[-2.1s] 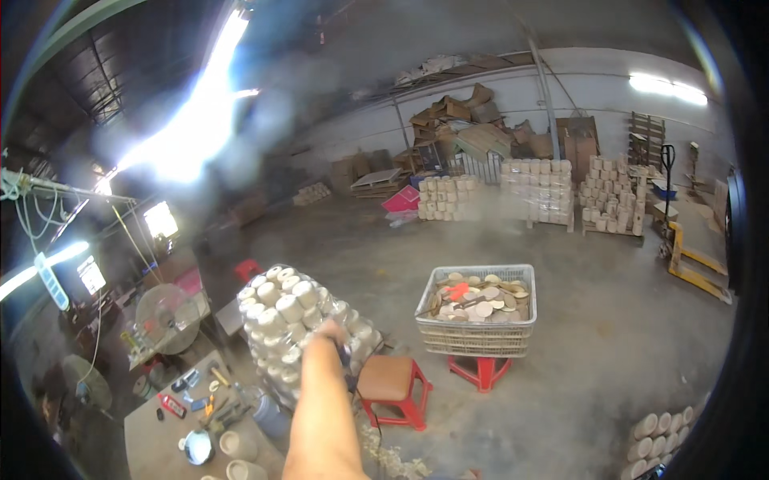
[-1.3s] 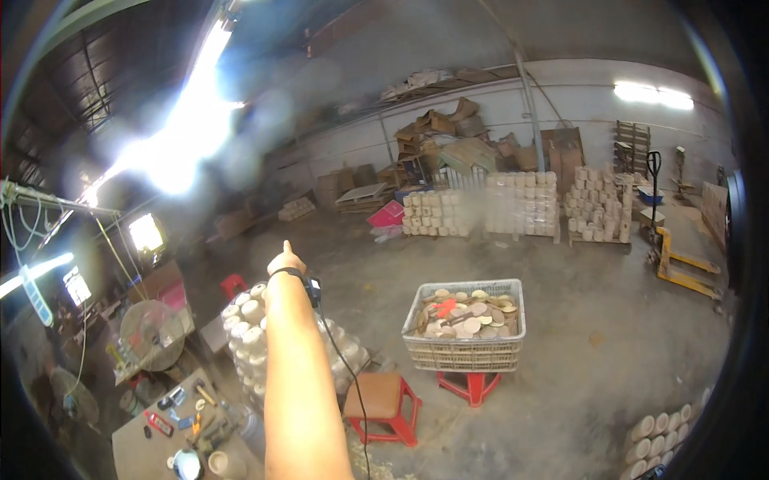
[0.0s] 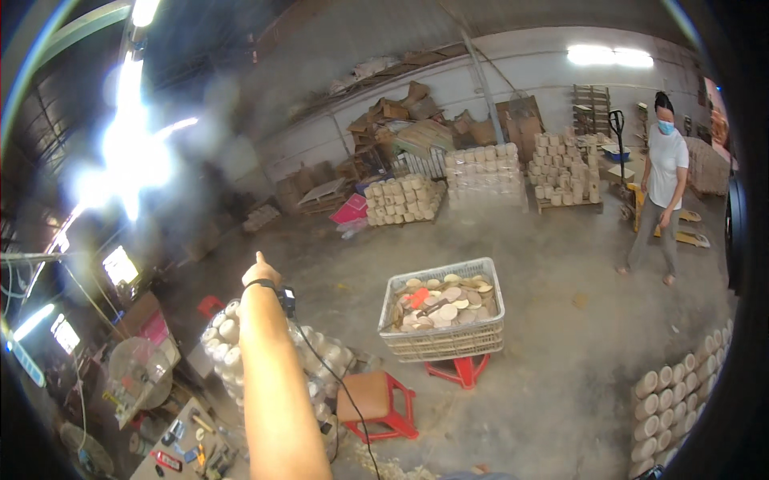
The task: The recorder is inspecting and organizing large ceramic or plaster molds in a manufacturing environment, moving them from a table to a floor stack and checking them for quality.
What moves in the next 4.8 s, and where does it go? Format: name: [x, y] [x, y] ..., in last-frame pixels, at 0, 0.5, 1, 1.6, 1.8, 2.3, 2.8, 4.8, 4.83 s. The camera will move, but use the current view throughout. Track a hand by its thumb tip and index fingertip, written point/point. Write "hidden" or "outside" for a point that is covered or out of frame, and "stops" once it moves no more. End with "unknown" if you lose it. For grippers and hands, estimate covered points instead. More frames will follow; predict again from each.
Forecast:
left hand: [276, 278]/[255, 252] [274, 277]/[256, 251] [419, 441]/[415, 437] [462, 411]/[457, 407] [509, 396]/[505, 393] outside unknown

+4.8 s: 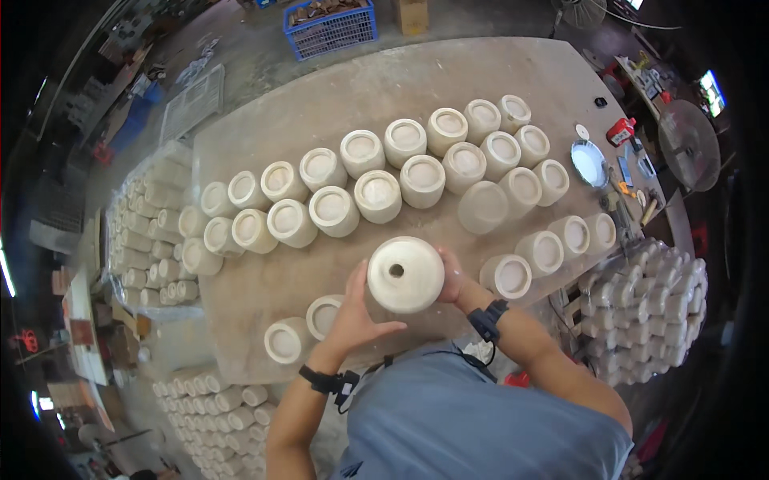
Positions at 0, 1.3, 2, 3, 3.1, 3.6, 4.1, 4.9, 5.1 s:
cream cylindrical ceramic mold: [405, 275] [383, 294] [379, 313] stops
cream cylindrical ceramic mold: [482, 206] [480, 207] [443, 254] [397, 266] stops
cream cylindrical ceramic mold: [519, 192] [519, 192] [519, 192] [516, 192] [517, 191] [500, 207] [477, 257] [444, 289] [440, 293]
left hand: [400, 325]/[364, 263] [389, 319]/[367, 272] [381, 346]/[374, 296] [375, 346]/[347, 315] [368, 355]/[339, 329] [412, 334]/[382, 310] [485, 301]/[437, 255] [453, 313]/[428, 275] [449, 318]/[429, 278]
right hand: [430, 245]/[408, 248] [468, 227]/[481, 184] [463, 229]/[433, 231] [493, 210]/[513, 177] [506, 208]/[528, 171] [507, 203]/[501, 191] [485, 234]/[457, 242] [524, 198]/[542, 167] [522, 201]/[541, 169]

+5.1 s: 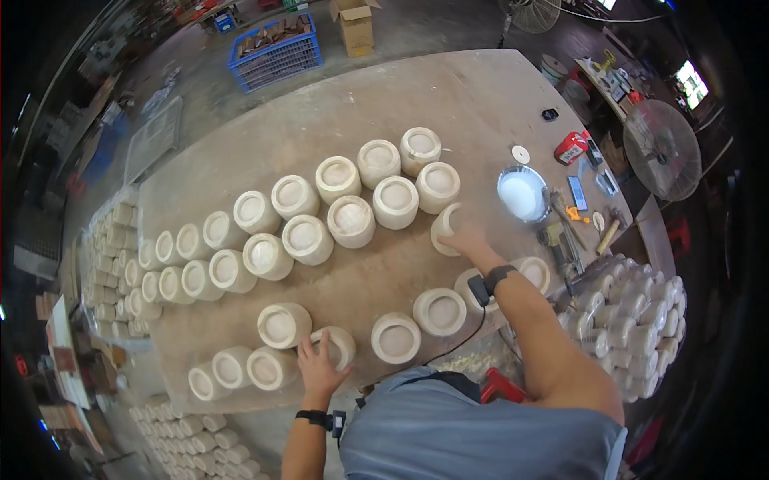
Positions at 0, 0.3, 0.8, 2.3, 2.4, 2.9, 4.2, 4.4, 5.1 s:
cream cylindrical ceramic mold: [272, 367] [272, 367] [272, 367] [280, 361] [282, 361] [282, 363] [258, 395] stops
cream cylindrical ceramic mold: [333, 348] [323, 362] [328, 360] [337, 354] [337, 354] [341, 356] [337, 351] [343, 352] [346, 345]
cream cylindrical ceramic mold: [454, 229] [421, 258] [360, 285] [317, 309] [317, 308] [319, 308] [316, 307] [319, 312] [325, 307]
left hand: [350, 370]/[324, 333] [339, 384]/[315, 349] [343, 382]/[321, 345] [284, 361]/[266, 346] [283, 360]/[267, 346] [281, 361]/[266, 348] [257, 388]/[240, 365] [260, 383]/[241, 359] [249, 380]/[241, 362]
right hand: [441, 241]/[465, 203] [448, 235]/[425, 239] [381, 257]/[363, 259] [348, 338]/[314, 310] [349, 338]/[314, 310] [346, 343]/[316, 316] [340, 331]/[315, 318] [346, 329]/[320, 313] [348, 321]/[325, 307]

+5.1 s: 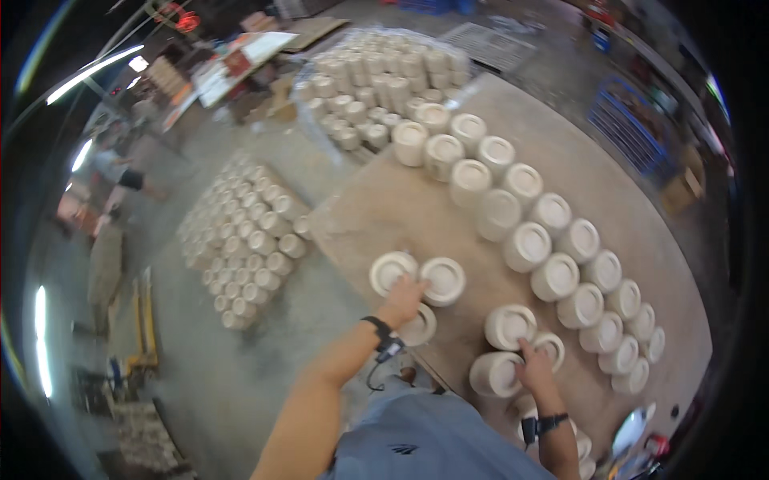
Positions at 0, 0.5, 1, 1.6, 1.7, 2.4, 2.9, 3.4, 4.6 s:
cream cylindrical ceramic mold: [394, 274] [388, 267] [386, 274] [369, 295] [358, 307] [263, 362] [225, 374] [196, 344] [232, 271]
cream cylindrical ceramic mold: [415, 324] [407, 323] [406, 321] [401, 331] [394, 339] [293, 372] [248, 371] [214, 346] [232, 286]
cream cylindrical ceramic mold: [496, 374] [490, 376] [493, 376] [483, 382] [476, 383] [375, 346] [263, 321] [232, 302] [239, 267]
cream cylindrical ceramic mold: [544, 353] [539, 354] [535, 355] [527, 363] [521, 366] [422, 315] [292, 287] [247, 269] [248, 255]
left hand: [413, 299]/[427, 283] [402, 310]/[408, 288] [400, 307]/[405, 295] [386, 324]/[385, 311] [377, 333]/[376, 320] [283, 371]/[280, 365] [239, 376]/[236, 372] [205, 349]/[205, 346] [231, 282]/[231, 282]
right hand: [519, 366]/[523, 340] [507, 375]/[524, 355] [512, 373]/[516, 364] [508, 380]/[515, 371] [503, 382]/[512, 375] [401, 338]/[409, 328] [277, 308]/[280, 298] [240, 292]/[240, 286] [241, 265]/[243, 264]

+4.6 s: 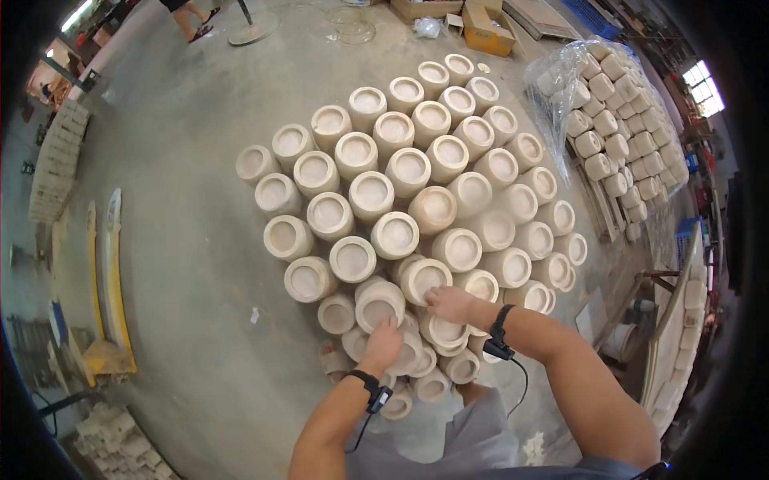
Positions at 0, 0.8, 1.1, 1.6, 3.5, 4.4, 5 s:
left hand: [397, 341]/[394, 338] [400, 324]/[362, 292] [400, 322]/[361, 287] [385, 347]/[356, 330] [525, 351]/[514, 339] [611, 404]/[617, 386] [643, 398]/[661, 372]
right hand: [436, 315]/[435, 310] [426, 308]/[420, 261] [418, 306]/[416, 258] [452, 343]/[463, 339] [518, 473]/[517, 472] outside [631, 431]/[622, 434]

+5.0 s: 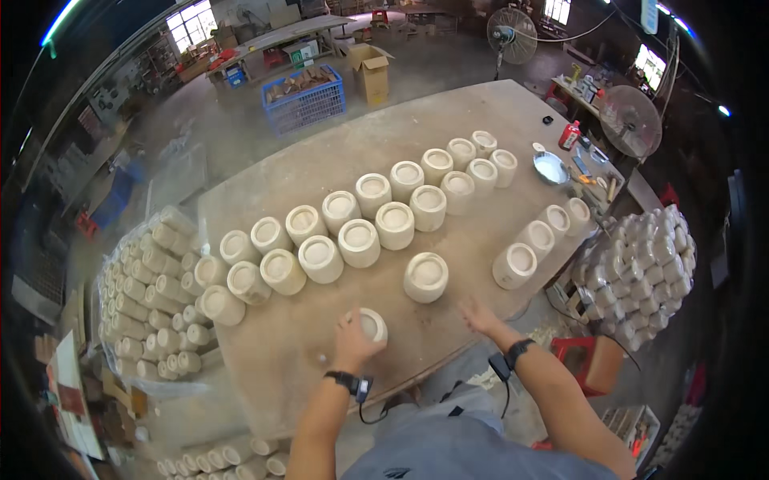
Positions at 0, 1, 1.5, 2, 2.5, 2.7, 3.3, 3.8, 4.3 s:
cream cylindrical ceramic mold: [367, 329] [305, 382] stops
cream cylindrical ceramic mold: [425, 276] [342, 372] [354, 355] [344, 365] stops
cream cylindrical ceramic mold: [482, 176] [482, 176] [472, 181] [480, 188] [472, 237] [443, 272] [407, 336] [384, 360] [384, 346]
cream cylindrical ceramic mold: [502, 168] [502, 168] [495, 165] [507, 176] [488, 206] [459, 235] [426, 270] [442, 265] [456, 253]
left hand: [382, 345]/[350, 306] [325, 410]/[284, 394] [371, 392]/[337, 379] [385, 392]/[364, 381] [412, 356]/[391, 343] [419, 325]/[393, 322] [392, 355]/[392, 350] [378, 380]/[385, 367] [374, 363]/[384, 352]
right hand: [457, 307]/[468, 301] [420, 254]/[418, 252] [475, 185]/[484, 177] [487, 199]/[496, 192] [475, 238]/[480, 228] [452, 272]/[456, 260] [438, 301]/[416, 259] [451, 249]/[432, 265] [452, 248]/[432, 273]

